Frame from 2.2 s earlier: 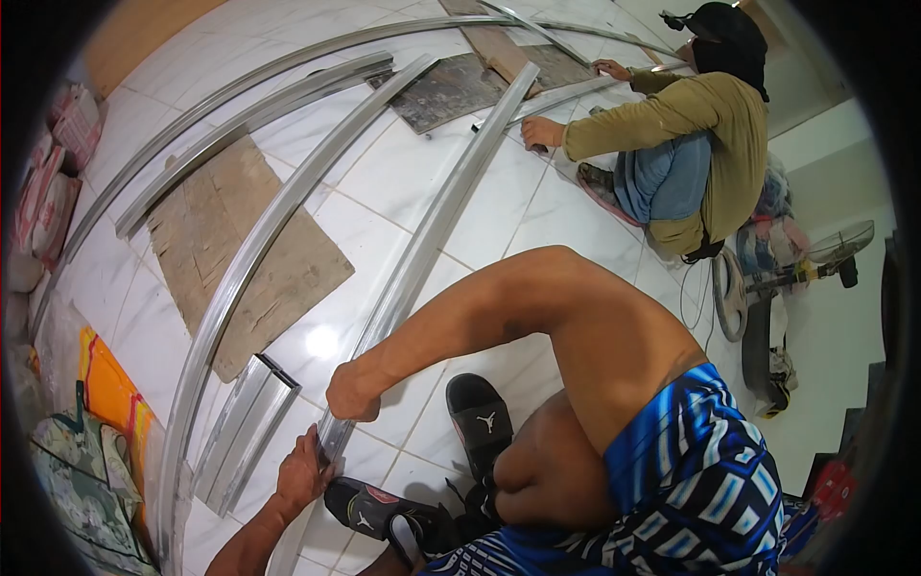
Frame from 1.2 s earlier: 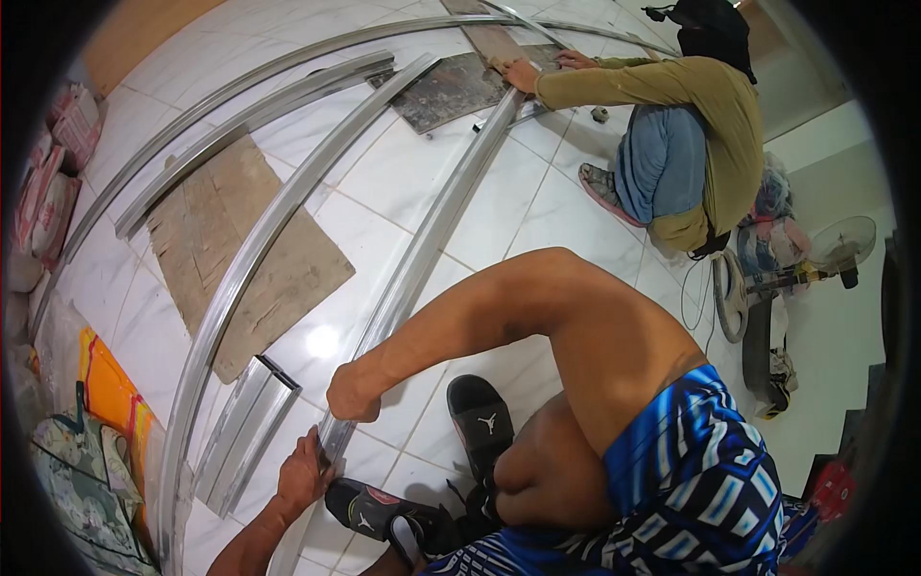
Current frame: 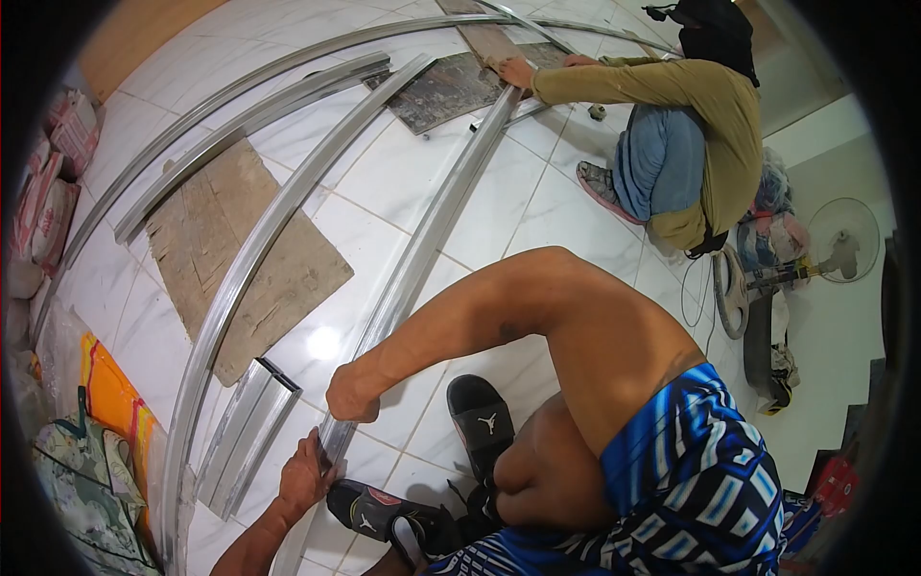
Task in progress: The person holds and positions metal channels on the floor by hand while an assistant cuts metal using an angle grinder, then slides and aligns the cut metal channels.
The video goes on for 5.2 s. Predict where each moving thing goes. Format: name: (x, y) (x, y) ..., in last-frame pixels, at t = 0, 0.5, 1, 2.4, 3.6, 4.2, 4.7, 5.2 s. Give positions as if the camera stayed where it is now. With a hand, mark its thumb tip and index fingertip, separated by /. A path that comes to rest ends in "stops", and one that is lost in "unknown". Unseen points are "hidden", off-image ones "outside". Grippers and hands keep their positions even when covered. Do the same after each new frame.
long straight aluminum channel: (386, 315) (384, 316) (385, 316) (384, 316) (401, 287) (410, 281) stops
right hand: (365, 411)/(362, 405) (363, 410)/(364, 406) (366, 411)/(363, 405) (364, 407)/(366, 404) (340, 365)/(341, 353) (398, 349)/(393, 335) (398, 344)/(394, 337) (397, 339)/(394, 335)

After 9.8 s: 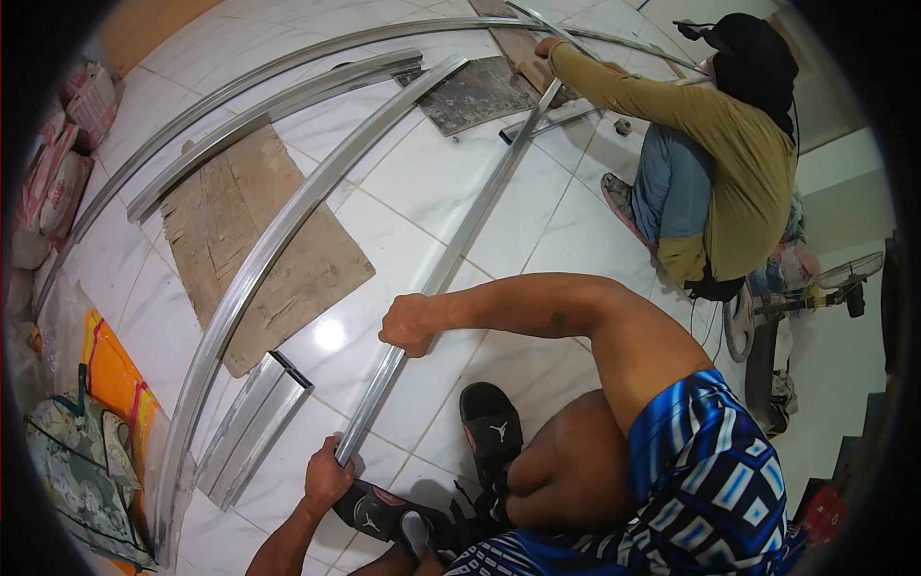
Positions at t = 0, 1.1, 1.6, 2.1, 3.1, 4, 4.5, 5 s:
right hand: (414, 343)/(411, 337) (412, 348)/(395, 335) (405, 354)/(395, 347) (403, 350)/(398, 342) (399, 354)/(390, 346) stops

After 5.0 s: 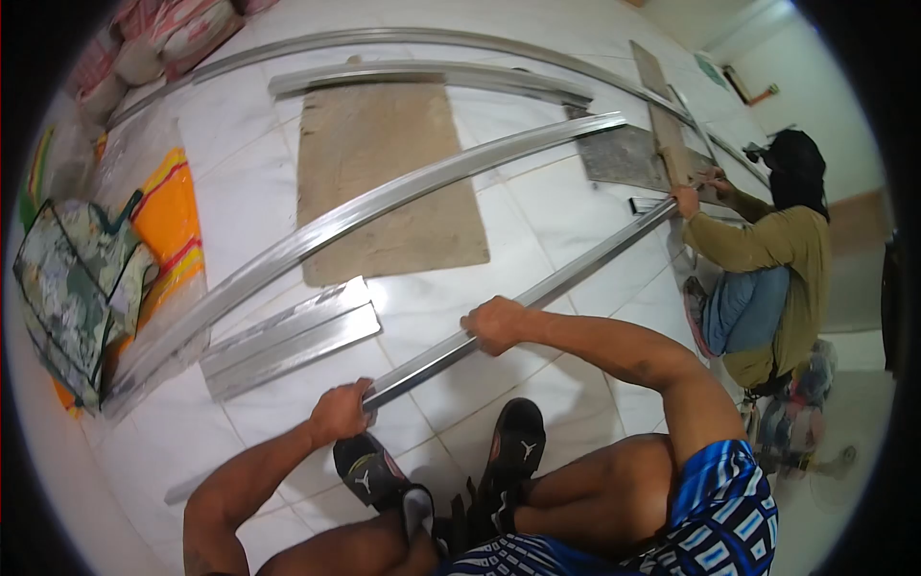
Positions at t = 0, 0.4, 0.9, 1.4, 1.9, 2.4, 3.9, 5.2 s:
long straight aluminum channel: (531, 297) (456, 345) (452, 346) (447, 347) (448, 347) (530, 293) (453, 345) (443, 353)

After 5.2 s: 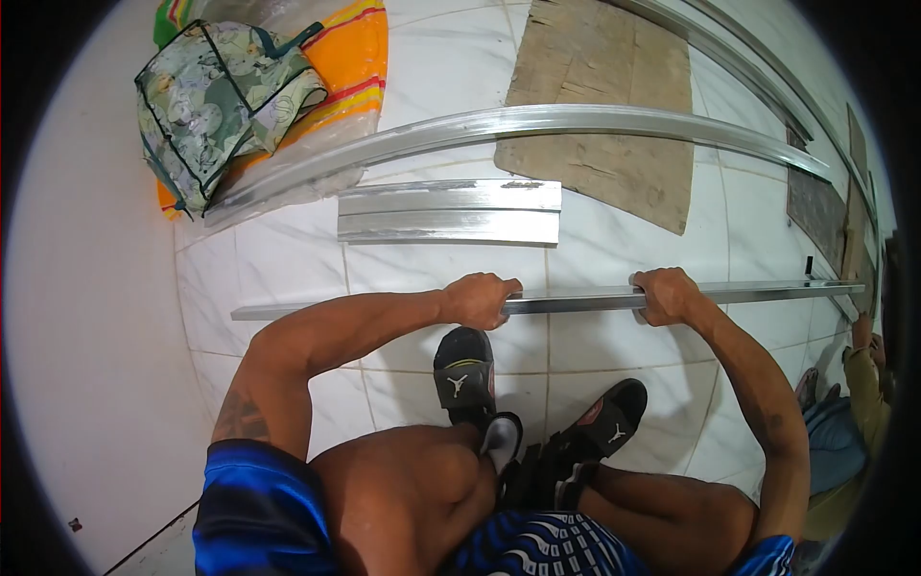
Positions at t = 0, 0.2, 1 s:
right hand: (647, 307)/(645, 293) (646, 308)/(645, 292) (649, 287)/(644, 272)

